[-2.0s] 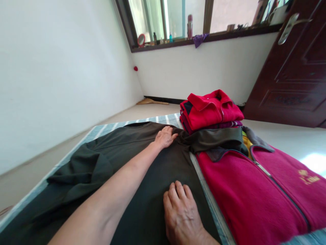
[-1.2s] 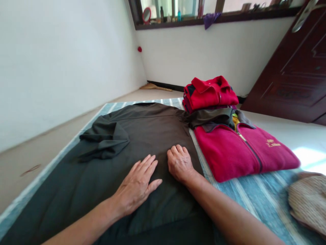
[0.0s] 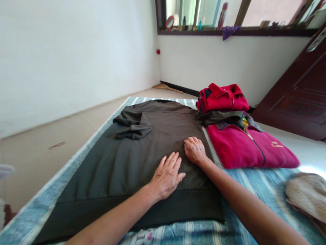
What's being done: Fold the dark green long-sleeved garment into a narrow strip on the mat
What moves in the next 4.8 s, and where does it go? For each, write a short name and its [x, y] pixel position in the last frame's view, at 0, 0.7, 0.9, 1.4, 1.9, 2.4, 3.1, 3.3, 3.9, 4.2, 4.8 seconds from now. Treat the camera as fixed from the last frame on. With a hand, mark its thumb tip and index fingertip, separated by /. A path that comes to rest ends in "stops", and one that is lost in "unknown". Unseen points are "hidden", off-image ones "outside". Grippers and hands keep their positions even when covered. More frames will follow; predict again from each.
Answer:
right hand: [186, 145]/[186, 147] [191, 167]/[192, 158] stops

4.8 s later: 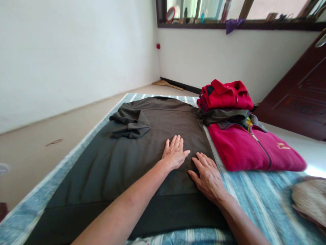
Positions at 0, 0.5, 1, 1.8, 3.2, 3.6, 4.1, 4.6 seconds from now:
left hand: [188, 151]/[183, 140] [194, 151]/[188, 139] [198, 149]/[194, 139] [192, 144]/[185, 134] [195, 146]/[186, 135] [193, 149]/[186, 138] [192, 153]/[186, 141] [190, 155]/[185, 144]

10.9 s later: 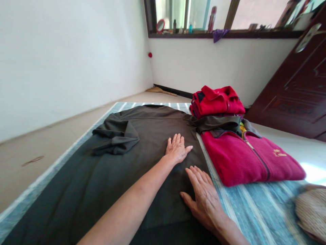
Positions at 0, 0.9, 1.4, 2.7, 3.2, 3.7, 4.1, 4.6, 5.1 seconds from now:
left hand: [191, 146]/[183, 137] [192, 141]/[184, 133] [187, 139]/[177, 132] [194, 156]/[185, 144] [182, 183]/[175, 164] stops
right hand: [188, 191]/[186, 170] [188, 191]/[186, 171] [187, 191]/[186, 171] [186, 190]/[186, 173] [185, 191]/[186, 177] stops

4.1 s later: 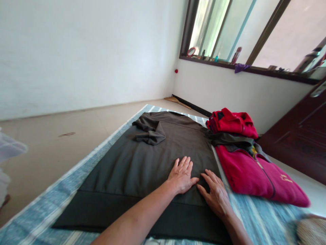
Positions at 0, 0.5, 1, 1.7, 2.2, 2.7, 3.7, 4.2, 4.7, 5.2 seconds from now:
left hand: [199, 179]/[193, 163] [199, 178]/[193, 163] [198, 178]/[193, 163] [199, 179]/[193, 163] [199, 178]/[192, 163] [198, 178]/[192, 162] [198, 177]/[193, 162] [201, 181]/[193, 162] [201, 180]/[195, 162] [203, 184]/[199, 169]
right hand: [201, 185]/[201, 175] [200, 185]/[201, 175] [201, 185]/[201, 175] [201, 185]/[201, 175] [200, 185]/[201, 175] [200, 185]/[200, 175] [200, 186]/[201, 174] [201, 186]/[202, 174] [209, 179]/[204, 173] [214, 175]/[209, 171]

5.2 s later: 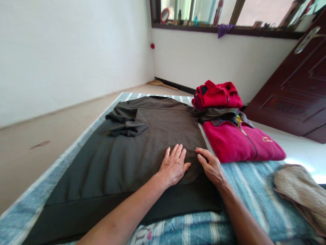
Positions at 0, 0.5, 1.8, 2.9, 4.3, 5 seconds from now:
left hand: [190, 164]/[186, 151] [197, 177]/[193, 161] [200, 179]/[191, 161] [202, 188]/[191, 166] [201, 186]/[193, 169] [201, 186]/[194, 171]
right hand: [198, 155]/[194, 151] [209, 150]/[205, 151] [205, 150]/[202, 154] [204, 151]/[201, 154] stops

